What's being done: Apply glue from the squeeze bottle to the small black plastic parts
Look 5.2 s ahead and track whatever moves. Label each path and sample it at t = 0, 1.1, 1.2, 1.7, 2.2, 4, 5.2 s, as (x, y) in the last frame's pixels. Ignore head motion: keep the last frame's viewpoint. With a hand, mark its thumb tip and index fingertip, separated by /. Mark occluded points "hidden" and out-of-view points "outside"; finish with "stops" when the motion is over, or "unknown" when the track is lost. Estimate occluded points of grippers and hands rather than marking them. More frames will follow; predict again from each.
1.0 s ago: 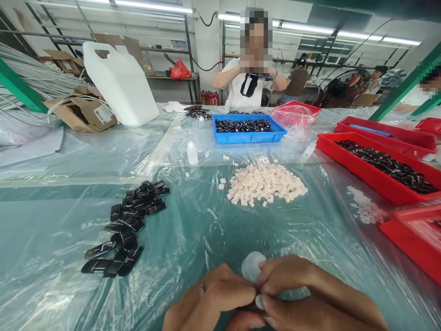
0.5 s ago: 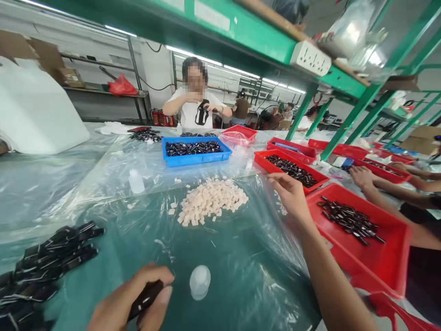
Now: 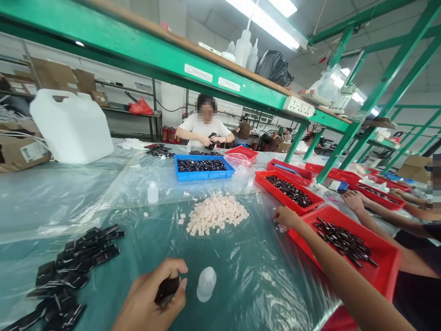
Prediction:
small black plastic part: (167, 289) (177, 270) (179, 271) (185, 275) (180, 277) hidden hidden
tiny translucent plastic cap: hidden (190, 252) (194, 252) (195, 263) (194, 268) hidden hidden
left hand: (184, 276)/(187, 280) (183, 269)/(189, 254) (186, 270)/(190, 256) (192, 275)/(194, 270) (188, 272)/(193, 274) (170, 253)/(170, 258) (164, 247)/(164, 268)
right hand: (271, 219)/(272, 214) (195, 253)/(189, 253) (198, 254)/(194, 256) (207, 265)/(196, 264) (205, 278)/(194, 280) (245, 206)/(244, 204) (227, 204)/(228, 201)

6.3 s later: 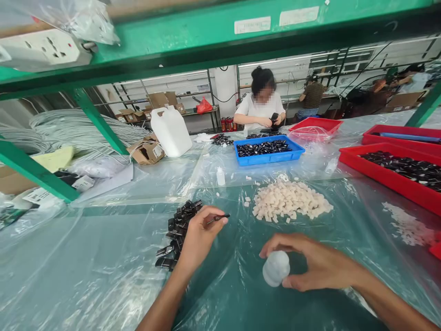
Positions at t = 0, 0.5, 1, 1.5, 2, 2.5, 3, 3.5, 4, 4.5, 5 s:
translucent glue squeeze bottle: (276, 268) (273, 239) (275, 240) (283, 242) (288, 233) (289, 228) (285, 244) (286, 245) (287, 245) (288, 246) (292, 250)
small black plastic part: (220, 217) (242, 234) (243, 237) (247, 240) (247, 242) (250, 242) (249, 242) (249, 245) (250, 246) stops
left hand: (226, 215)/(224, 212) (247, 233)/(250, 233) (245, 237)/(255, 230) (249, 240)/(259, 234) (250, 245)/(258, 238) (252, 242)/(263, 237) (247, 242)/(254, 238) (245, 246)/(257, 240) (246, 247)/(258, 242) stops
right hand: (289, 288)/(265, 259) (273, 247)/(267, 233) (276, 249)/(269, 232) (288, 253)/(277, 232) (287, 242)/(282, 224) (285, 235)/(283, 220) (288, 252)/(278, 232) (294, 249)/(282, 238) (296, 251)/(283, 239) (298, 253)/(282, 239) (302, 256)/(286, 244)

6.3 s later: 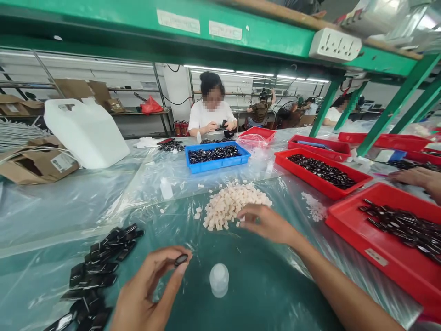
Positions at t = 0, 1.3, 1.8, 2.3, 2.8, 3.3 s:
small black plastic part: (181, 260) hidden hidden hidden (188, 289) (177, 303)
small white plastic insert: hidden (207, 297) (204, 290) (201, 284) (198, 279) (190, 288)
right hand: (239, 237)/(234, 227) (217, 302)/(204, 310) (252, 219)/(247, 217) (302, 210)/(303, 204) (296, 204)/(300, 206) (220, 262)/(223, 260)

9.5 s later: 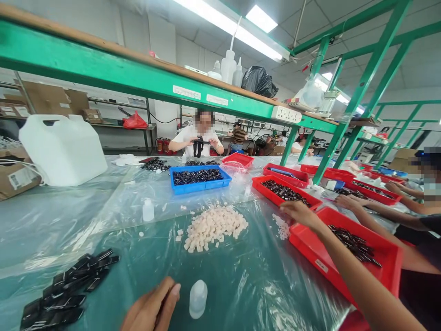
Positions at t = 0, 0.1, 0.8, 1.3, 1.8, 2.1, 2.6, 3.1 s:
translucent glue squeeze bottle: (198, 299) (198, 299) (198, 299) (195, 308) (194, 279) (196, 279) (206, 283) (208, 267)
small black plastic part: hidden hidden hidden (110, 324) (161, 295) (161, 298) (170, 301) (161, 307)
right hand: (271, 210)/(271, 209) (256, 220)/(256, 220) (205, 281)/(198, 275) (198, 312)/(186, 296) (194, 289)/(187, 271) (199, 286)/(189, 269) (212, 291)/(196, 273) (202, 288)/(196, 264)

